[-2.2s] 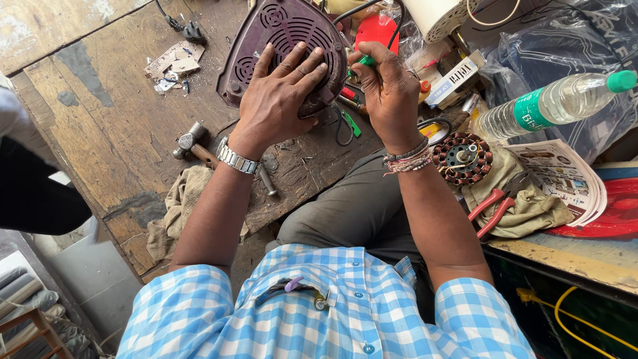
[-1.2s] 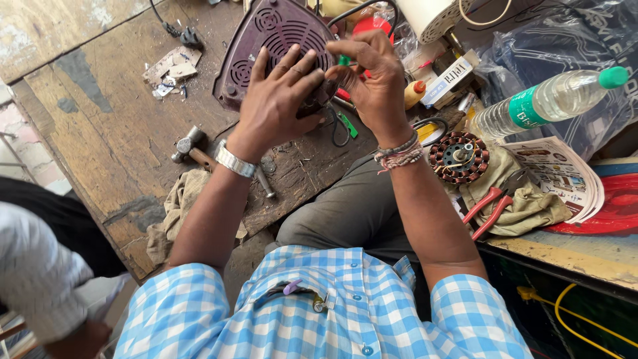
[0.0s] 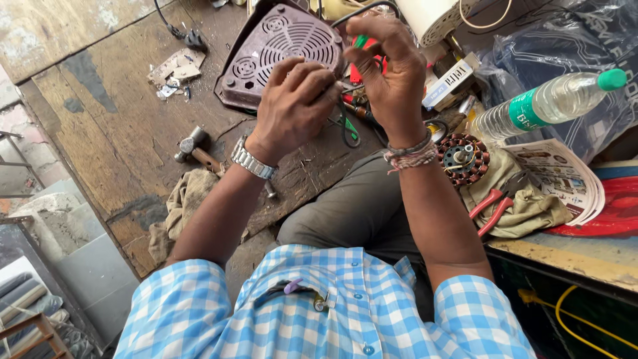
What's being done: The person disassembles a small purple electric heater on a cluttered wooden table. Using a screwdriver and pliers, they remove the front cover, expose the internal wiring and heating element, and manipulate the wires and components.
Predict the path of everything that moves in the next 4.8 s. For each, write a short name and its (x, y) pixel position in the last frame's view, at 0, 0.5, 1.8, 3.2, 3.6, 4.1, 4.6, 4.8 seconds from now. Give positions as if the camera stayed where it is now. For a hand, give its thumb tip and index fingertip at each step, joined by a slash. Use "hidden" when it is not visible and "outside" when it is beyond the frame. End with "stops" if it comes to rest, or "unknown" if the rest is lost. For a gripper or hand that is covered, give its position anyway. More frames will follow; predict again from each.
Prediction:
purple vented plastic cover: (281, 56) (290, 58) (296, 31) (286, 28) (287, 31) (287, 21) outside (78, 28)
green-handled screwdriver: (356, 48) (397, 98) (389, 70) (364, 77) (370, 89) (377, 104) (384, 122) (386, 122)
left hand: (330, 97)/(339, 85) (291, 114)/(248, 65) (281, 34)/outside (278, 33)/(251, 6) (279, 36)/(252, 9) (267, 29)/(248, 4) (129, 8)/outside (86, 55)/(60, 41)
right hand: (354, 44)/(359, 23) (375, 85)/(381, 68) (360, 59)/(372, 40) (336, 75)/(357, 55) (334, 68)/(360, 72) (355, 98)/(362, 81) (372, 107)/(379, 103) (372, 106)/(378, 102)

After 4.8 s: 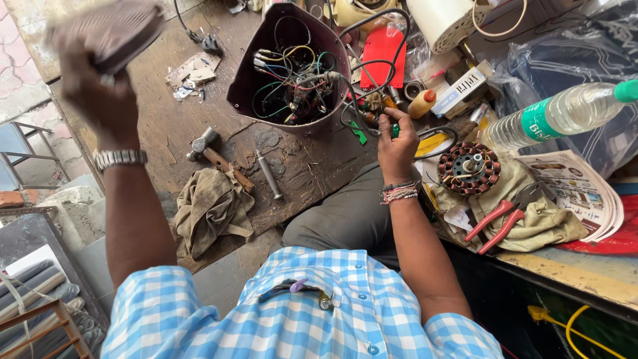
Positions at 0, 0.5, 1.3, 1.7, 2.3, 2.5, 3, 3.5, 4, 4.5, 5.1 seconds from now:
purple vented plastic cover: (110, 33) (139, 100) stops
purple appliance housing with wiring: (291, 69) (291, 69) (291, 69) (291, 69) (291, 69) (291, 69) (306, 104) (315, 93) (307, 98) stops
green-handled screwdriver: (395, 130) (394, 127) (390, 128) (390, 128) (388, 129) (390, 126) (406, 123) (397, 121) (368, 105) (399, 96) (417, 96)
small black and yellow switch with wires: hidden hidden hidden hidden hidden hidden (349, 116) (349, 116) (355, 109) (362, 102) (377, 89)
left hand: (113, 58)/(91, 44) (165, 139)/(150, 118) (309, 164)/(310, 163) (245, 130)/(247, 132) (190, 94)/(189, 102) (227, 83)/(240, 97) (310, 152)/(297, 139) (311, 147)/(308, 144) (307, 140)/(251, 117) (302, 137)/(250, 111) (331, 135)/(308, 103)
right hand: (381, 113)/(388, 109) (383, 114)/(388, 107) (382, 121)/(384, 109) (379, 117)/(382, 110) (376, 119)/(383, 113) (378, 116)/(384, 113) (395, 115)/(405, 101) (378, 110)/(384, 105) (350, 108)/(359, 101) (377, 87)/(386, 89) (405, 78)/(399, 82)

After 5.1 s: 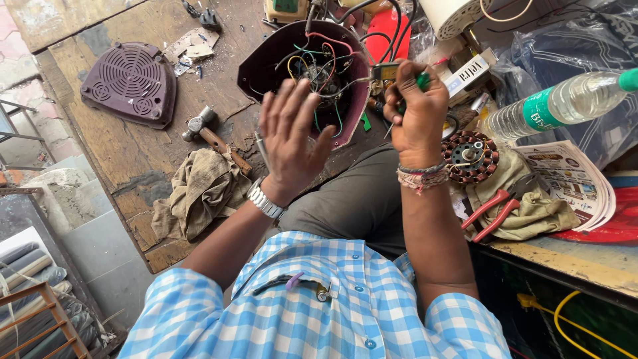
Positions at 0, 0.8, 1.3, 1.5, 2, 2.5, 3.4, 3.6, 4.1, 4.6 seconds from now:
green-handled screwdriver: (420, 84) (455, 74) (471, 69) (448, 74) (413, 87) (398, 96) (440, 91) (438, 91) (423, 94) (403, 92)
small black and yellow switch with wires: (387, 72) (420, 56) (435, 48) (408, 58) (375, 77) (375, 83) (433, 64) (430, 64) (404, 69) (373, 88)
left hand: (330, 123)/(308, 89) (315, 62)/(312, 61) (296, 65)/(276, 78) (314, 81)/(296, 89) (362, 90)/(351, 75) (362, 97)/(355, 91) (257, 51)/(250, 68) (240, 46)/(236, 61) (332, 83)/(326, 70) (374, 99)/(365, 91)
right hand: (408, 64)/(402, 69) (440, 48)/(438, 54) (453, 43)/(452, 48) (429, 51)/(427, 58) (391, 69)/(394, 76) (393, 68)/(383, 76) (452, 57)/(439, 57) (449, 57)/(439, 57) (424, 60)/(418, 63) (388, 72)/(390, 81)

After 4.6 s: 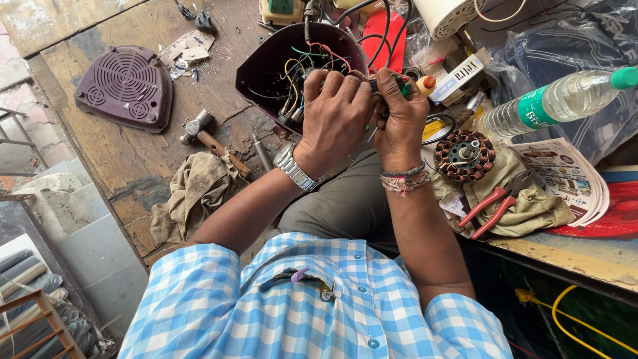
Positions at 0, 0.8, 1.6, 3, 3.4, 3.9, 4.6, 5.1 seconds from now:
green-handled screwdriver: (401, 93) (429, 97) (363, 119) (363, 123) (361, 94) stops
small black and yellow switch with wires: (375, 86) (417, 70) hidden hidden hidden hidden hidden hidden
left hand: (373, 99)/(364, 91) (301, 68)/(297, 71) (232, 35)/(231, 34) outside/(263, 14) (295, 36)/(304, 35) (292, 22)/outside (318, 62)/(332, 62) (340, 69)/(336, 75)
right hand: (386, 73)/(387, 82) (439, 60)/(428, 65) (342, 113)/(345, 104) (343, 109)/(348, 99) (329, 86)/(334, 67) (342, 82)/(338, 81) (339, 86)/(337, 77) (335, 87)/(335, 79)

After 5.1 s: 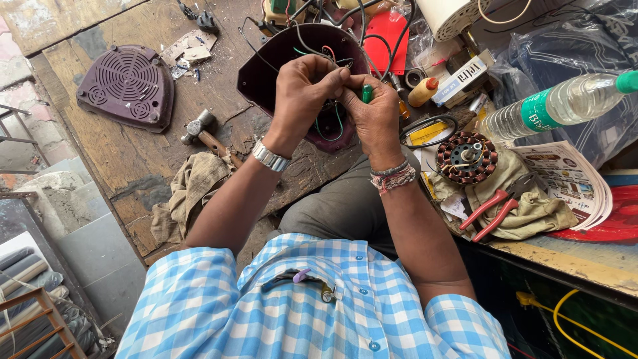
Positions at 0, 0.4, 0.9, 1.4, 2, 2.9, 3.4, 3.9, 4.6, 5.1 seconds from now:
green-handled screwdriver: (366, 94) (371, 90) (372, 90) (361, 86) (391, 101) hidden hidden hidden hidden hidden
left hand: (342, 68)/(338, 74) (326, 57)/(333, 68) (308, 50)/(302, 54) (325, 75)/(329, 61) (305, 53)/(304, 49) (308, 60)/(305, 54) (324, 61)/(312, 63) (296, 47)/(296, 47) (291, 44)/(291, 46) (288, 45)/(286, 45)
right hand: (337, 86)/(337, 79) (343, 83)/(341, 77) (344, 82)/(344, 76) (332, 78)/(334, 71) (382, 105)/(383, 88) (335, 69)/(332, 46) (331, 59)/(339, 57) (395, 57)/(400, 63) (377, 125)/(395, 98) (457, 221)/(495, 209)

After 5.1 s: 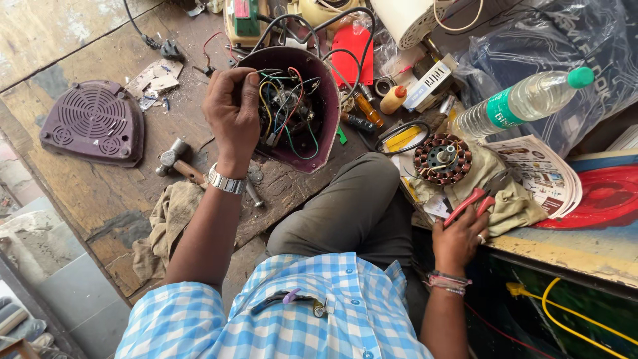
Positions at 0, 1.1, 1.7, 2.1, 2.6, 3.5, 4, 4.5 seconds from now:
red-handled pliers: (473, 206) (285, 150) (281, 132) (283, 154) (355, 152) (355, 158) (361, 159) (367, 144)
left hand: (255, 73)/(253, 74) (253, 84)/(253, 82) (267, 93)/(264, 90) (249, 86)/(249, 85) (169, 69)/(170, 63) (136, 37)/(140, 36) (205, 61)/(189, 27) (284, 74)/(285, 74)
right hand: (441, 222)/(474, 206) (312, 176)/(303, 161) (303, 156)/(297, 150) (313, 176)/(296, 165) (353, 178)/(348, 160) (359, 180)/(352, 161) (368, 186)/(373, 163) (361, 174)/(369, 157)

